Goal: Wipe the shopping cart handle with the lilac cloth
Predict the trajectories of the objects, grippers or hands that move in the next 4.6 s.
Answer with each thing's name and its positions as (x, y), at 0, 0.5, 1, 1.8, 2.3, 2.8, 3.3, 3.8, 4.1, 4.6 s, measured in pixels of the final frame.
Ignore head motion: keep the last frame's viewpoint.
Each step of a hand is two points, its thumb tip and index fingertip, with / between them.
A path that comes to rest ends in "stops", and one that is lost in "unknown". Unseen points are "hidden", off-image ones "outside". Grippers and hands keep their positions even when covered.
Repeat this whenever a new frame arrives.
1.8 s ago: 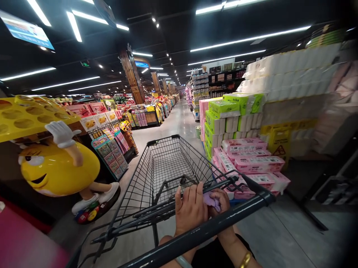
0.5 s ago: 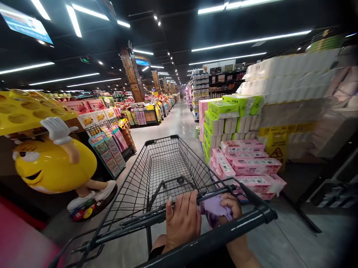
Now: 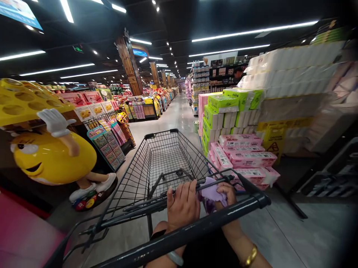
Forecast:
lilac cloth: (213, 194) (219, 193) (217, 199) (217, 200) (195, 208) (176, 214) (158, 222) (157, 229) (142, 232) (172, 220)
dark grey wire shopping cart: (167, 175) (169, 174) (170, 172) (166, 177) (162, 180) (158, 181) (156, 181) (156, 181) (160, 180) (159, 179)
left hand: (195, 195)/(196, 182) (207, 195)/(209, 178) (205, 193)/(209, 179) (204, 207)/(209, 189) (173, 228)/(176, 209) (154, 229)/(152, 214) (144, 239)/(142, 221) (141, 247)/(138, 230) (138, 226)/(137, 209) (161, 224)/(159, 204)
right hand: (218, 199)/(219, 195) (221, 198)/(224, 194) (212, 209)/(219, 188) (211, 203)/(215, 193) (194, 207)/(200, 198) (171, 212)/(178, 202) (160, 213)/(160, 212) (150, 245)/(157, 223) (153, 238)/(143, 237) (182, 224)/(179, 213)

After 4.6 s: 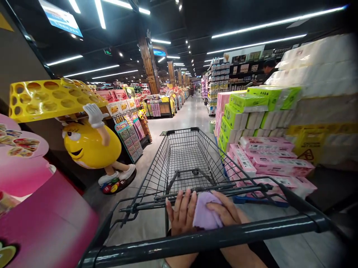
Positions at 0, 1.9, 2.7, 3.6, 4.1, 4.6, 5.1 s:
lilac cloth: (206, 211) hidden (228, 196) (193, 194) (201, 179) (205, 174) (203, 179)
dark grey wire shopping cart: (186, 171) (189, 173) (181, 176) (173, 171) (172, 170) (170, 171) (174, 172)
left hand: (195, 212)/(193, 194) (235, 208)/(239, 190) (220, 227)/(226, 220) (201, 248)/(194, 231) unknown

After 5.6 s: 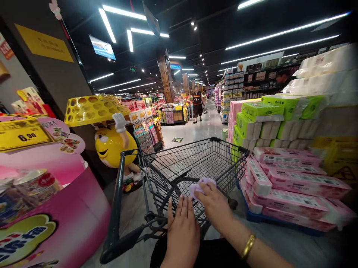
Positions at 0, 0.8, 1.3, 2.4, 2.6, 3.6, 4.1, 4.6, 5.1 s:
lilac cloth: (202, 188) (202, 186) (217, 180) (214, 186) (225, 182) (228, 186) (228, 185) (245, 186) (250, 192)
dark grey wire shopping cart: (185, 177) (187, 177) (187, 174) (197, 177) (194, 172) (191, 172) (188, 171) (193, 173) (191, 174)
left hand: (194, 216)/(193, 197) (182, 205)/(183, 193) (196, 198)/(196, 189) (197, 194)/(193, 182) (201, 194)/(199, 189) (211, 194)/(209, 188) (211, 193)/(209, 189) (208, 194)/(207, 191) (220, 197)/(219, 185)
right hand: (206, 196)/(196, 191) (214, 197)/(199, 188) (221, 191)/(209, 182) (219, 197)/(206, 184) (230, 190)/(222, 179) (225, 197)/(222, 183) (233, 195)/(225, 186) (247, 195)/(241, 187) (247, 204)/(241, 196)

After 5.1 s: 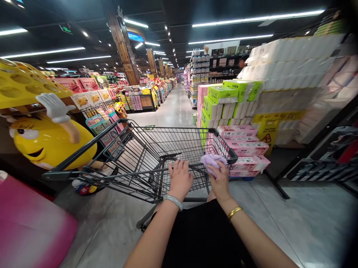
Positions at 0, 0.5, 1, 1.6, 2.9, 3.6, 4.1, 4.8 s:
lilac cloth: (213, 162) (210, 165) (213, 158) (199, 171) hidden (216, 179) (193, 187) (194, 179)
dark grey wire shopping cart: (162, 158) (161, 156) (162, 155) (161, 156) (168, 159) (177, 154) (178, 156) (173, 156)
left hand: (190, 172)/(189, 163) (194, 172)/(194, 165) (183, 172)/(184, 167) (190, 178)/(193, 166) (171, 187)/(172, 195) (190, 196)/(186, 180) (186, 201)/(186, 178) (191, 194)/(186, 183)
right hand: (211, 172)/(206, 167) (212, 174)/(207, 168) (214, 166)/(210, 159) (202, 178)/(196, 175) (182, 193)/(182, 194) (193, 183)/(191, 185) (194, 189)/(191, 188) (196, 179)/(190, 170)

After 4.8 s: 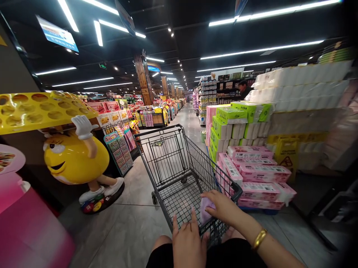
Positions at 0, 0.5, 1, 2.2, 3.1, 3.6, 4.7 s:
lilac cloth: (206, 208) (192, 222) (187, 220) (200, 217) (220, 205) (209, 211) (212, 211)
dark grey wire shopping cart: (183, 179) (179, 180) (178, 180) (188, 173) (193, 173) (191, 171) (191, 169)
right hand: (209, 210)/(201, 196) (196, 223)/(192, 216) (194, 221)/(187, 216) (213, 229)/(204, 225) (223, 217)/(222, 214) (214, 223)/(210, 213) (221, 225)/(215, 218)

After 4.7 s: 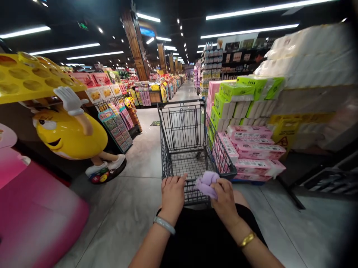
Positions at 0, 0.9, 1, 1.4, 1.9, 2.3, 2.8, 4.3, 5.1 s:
lilac cloth: (208, 184) (224, 184) (224, 189) (221, 189) (209, 191) (192, 196) (187, 202) (210, 192) (216, 187)
left hand: (183, 184)/(188, 176) (208, 188)/(211, 175) (208, 188)/(211, 175) (206, 188)/(211, 176) (195, 197)/(201, 181) (181, 200)/(179, 183) (172, 207)/(175, 191) (189, 207)/(193, 190) (207, 201)/(213, 185)
right hand: (215, 195)/(210, 189) (229, 190)/(227, 186) (229, 193)/(226, 188) (227, 197)/(223, 189) (215, 198)/(211, 192) (199, 203)/(194, 198) (188, 208)/(182, 207) (219, 200)/(213, 193) (221, 195)/(217, 190)

